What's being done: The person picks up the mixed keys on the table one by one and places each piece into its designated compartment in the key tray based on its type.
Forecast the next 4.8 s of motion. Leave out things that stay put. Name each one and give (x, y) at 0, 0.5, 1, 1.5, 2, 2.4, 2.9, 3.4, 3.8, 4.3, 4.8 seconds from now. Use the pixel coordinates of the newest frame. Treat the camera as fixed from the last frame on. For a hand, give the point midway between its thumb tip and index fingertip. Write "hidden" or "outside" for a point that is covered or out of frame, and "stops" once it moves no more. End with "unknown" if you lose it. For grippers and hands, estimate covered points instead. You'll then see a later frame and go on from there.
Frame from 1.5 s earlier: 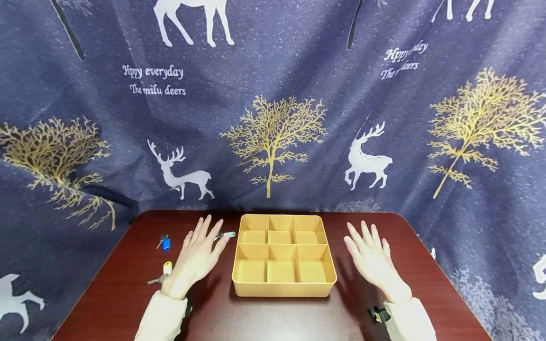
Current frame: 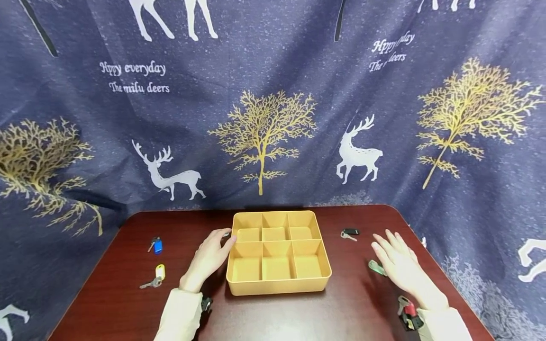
key with red tag: (408, 307) (408, 307) (408, 307) (408, 307) (408, 307) (408, 307) (407, 311) (408, 310) (408, 310) (403, 294) (404, 285)
right hand: (374, 243) (380, 248) (386, 251) (387, 257) (394, 268) (398, 289) (399, 304) (402, 305) (405, 306) (403, 302) (396, 283)

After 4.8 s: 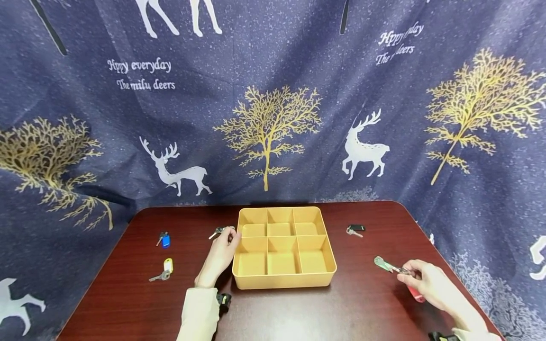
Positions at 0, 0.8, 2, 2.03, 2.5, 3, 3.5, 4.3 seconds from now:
key with red tag: (410, 281) (368, 245) (321, 230) (320, 229) (311, 236) (314, 242) (311, 248) (309, 260)
right hand: (402, 279) (366, 252) (322, 236) (321, 236) (310, 240) (315, 246) (312, 251) (311, 263)

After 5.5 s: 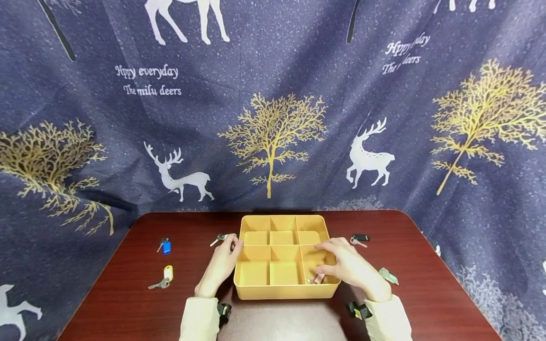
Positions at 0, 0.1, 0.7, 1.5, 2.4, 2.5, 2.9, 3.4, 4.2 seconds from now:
right hand: (315, 260) (318, 259) (352, 245) (396, 252) (390, 271) (388, 272) (386, 278) (388, 279) (388, 273)

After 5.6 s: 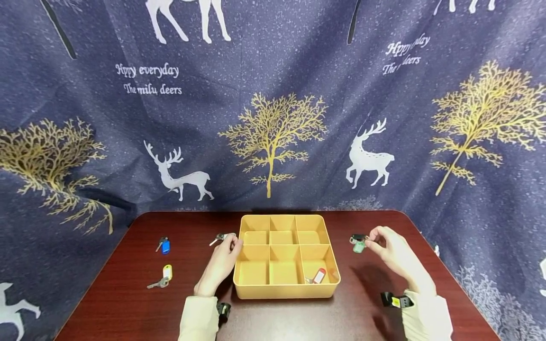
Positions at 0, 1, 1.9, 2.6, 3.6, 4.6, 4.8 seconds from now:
key with green tag: (359, 245) (319, 222) (308, 232) (306, 239) stops
right hand: (369, 244) (325, 218) (308, 230) (306, 238) (307, 220) (358, 221) (359, 226)

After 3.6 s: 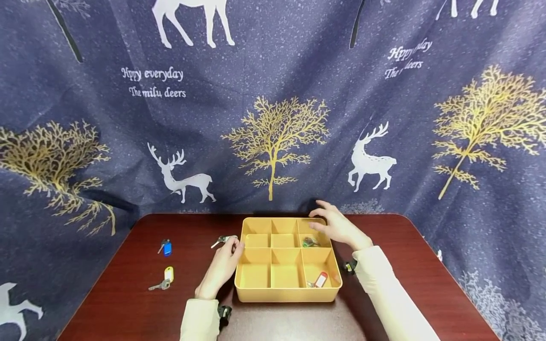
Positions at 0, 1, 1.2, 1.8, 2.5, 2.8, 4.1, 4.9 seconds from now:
key with black tag: (362, 242) (362, 242) (362, 242) (357, 242) (354, 242) (354, 242) (352, 246) (348, 237)
right hand: (309, 223) (360, 224) (361, 229) (358, 247) (359, 251) (361, 253) (357, 258) (360, 241)

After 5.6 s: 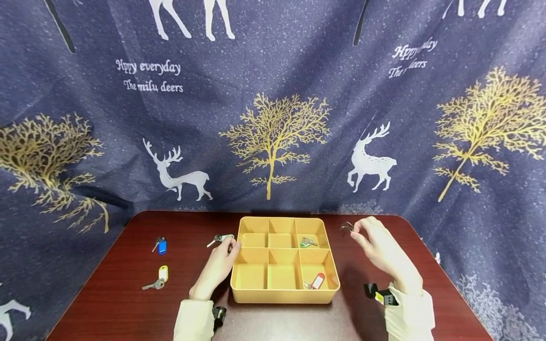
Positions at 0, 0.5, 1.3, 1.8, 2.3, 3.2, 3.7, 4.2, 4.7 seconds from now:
key with black tag: (346, 229) (315, 242) (283, 264) (273, 275) (277, 280) stops
right hand: (353, 236) (326, 244) (291, 265) (287, 271) (289, 275) (290, 281) (288, 281) (277, 282) (280, 253)

